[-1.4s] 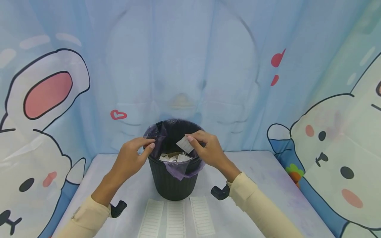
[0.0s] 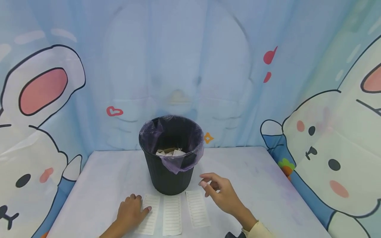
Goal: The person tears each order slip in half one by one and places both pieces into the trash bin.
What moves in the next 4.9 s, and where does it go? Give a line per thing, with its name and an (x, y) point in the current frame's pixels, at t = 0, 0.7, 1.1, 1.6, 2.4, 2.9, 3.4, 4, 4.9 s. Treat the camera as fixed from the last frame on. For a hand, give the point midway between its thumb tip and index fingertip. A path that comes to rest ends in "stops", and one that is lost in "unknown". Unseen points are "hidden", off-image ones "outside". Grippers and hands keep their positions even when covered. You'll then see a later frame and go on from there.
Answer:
white order slip: (148, 214) (143, 214) (141, 213) (141, 211) (138, 207) (141, 204) (155, 217) (157, 221) (156, 222)
left hand: (157, 202) (156, 206) (154, 203) (155, 204) (151, 200) (157, 203) (168, 217) (169, 211) (169, 212)
right hand: (211, 178) (205, 195) (201, 196) (199, 197) (198, 198) (190, 197) (175, 208) stops

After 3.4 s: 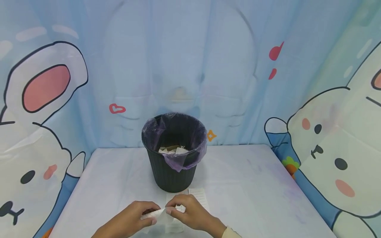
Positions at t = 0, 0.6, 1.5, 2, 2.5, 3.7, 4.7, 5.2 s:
white order slip: (158, 216) (160, 219) (159, 220) (160, 220) (162, 225) stops

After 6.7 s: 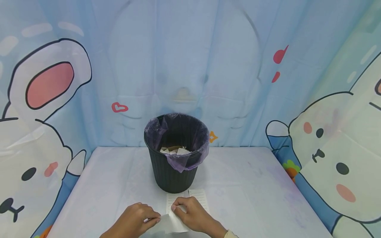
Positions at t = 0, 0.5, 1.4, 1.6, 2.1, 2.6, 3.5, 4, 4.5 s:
right hand: (183, 206) (184, 205) (185, 202) (185, 201) (186, 200) (187, 199) stops

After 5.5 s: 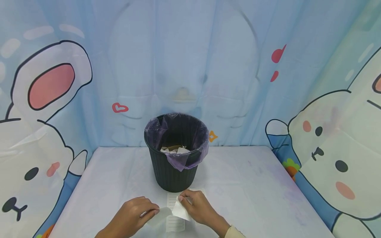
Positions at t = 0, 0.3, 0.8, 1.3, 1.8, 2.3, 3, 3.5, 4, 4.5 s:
white order slip: (163, 214) (162, 214) (162, 214) (162, 215) (162, 214) (161, 214) (158, 215) (157, 206) (154, 176) (157, 145)
torn half of white order slip: hidden hidden hidden hidden hidden hidden (185, 210) (187, 205) (192, 180) (192, 149)
left hand: (171, 209) (171, 209) (171, 209) (171, 209) (171, 208) (171, 209) (171, 208) (169, 200) (164, 170) (165, 143)
right hand: (190, 197) (189, 197) (190, 198) (190, 197) (191, 197) (192, 195) (192, 195) (195, 190) (200, 167) (200, 139)

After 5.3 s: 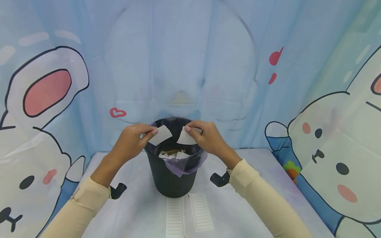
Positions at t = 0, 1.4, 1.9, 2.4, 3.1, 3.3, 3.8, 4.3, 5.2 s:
white order slip: (175, 218) (175, 218) (175, 218) (175, 218) (176, 218) (176, 218) (175, 217) (171, 214) (163, 211)
left hand: (169, 132) (166, 143) (161, 171) (184, 210) (190, 222) (190, 225) (187, 231) (177, 215) (163, 207)
right hand: (196, 129) (205, 137) (213, 178) (209, 197) (203, 203) (202, 203) (199, 203) (192, 205) (187, 206)

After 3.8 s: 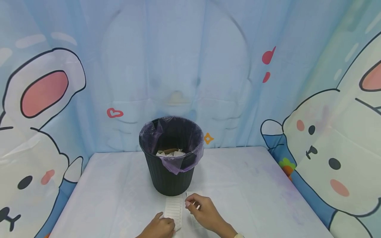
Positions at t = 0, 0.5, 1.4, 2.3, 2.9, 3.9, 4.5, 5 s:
white order slip: (173, 214) (168, 211) (160, 208) (159, 214) (159, 220) (159, 226) stops
left hand: (185, 228) (174, 212) (160, 204) (169, 203) (170, 210) (172, 216) (172, 213) (173, 211)
right hand: (196, 200) (188, 202) (184, 203) (179, 209) (178, 210) (177, 213) (178, 211) (178, 208)

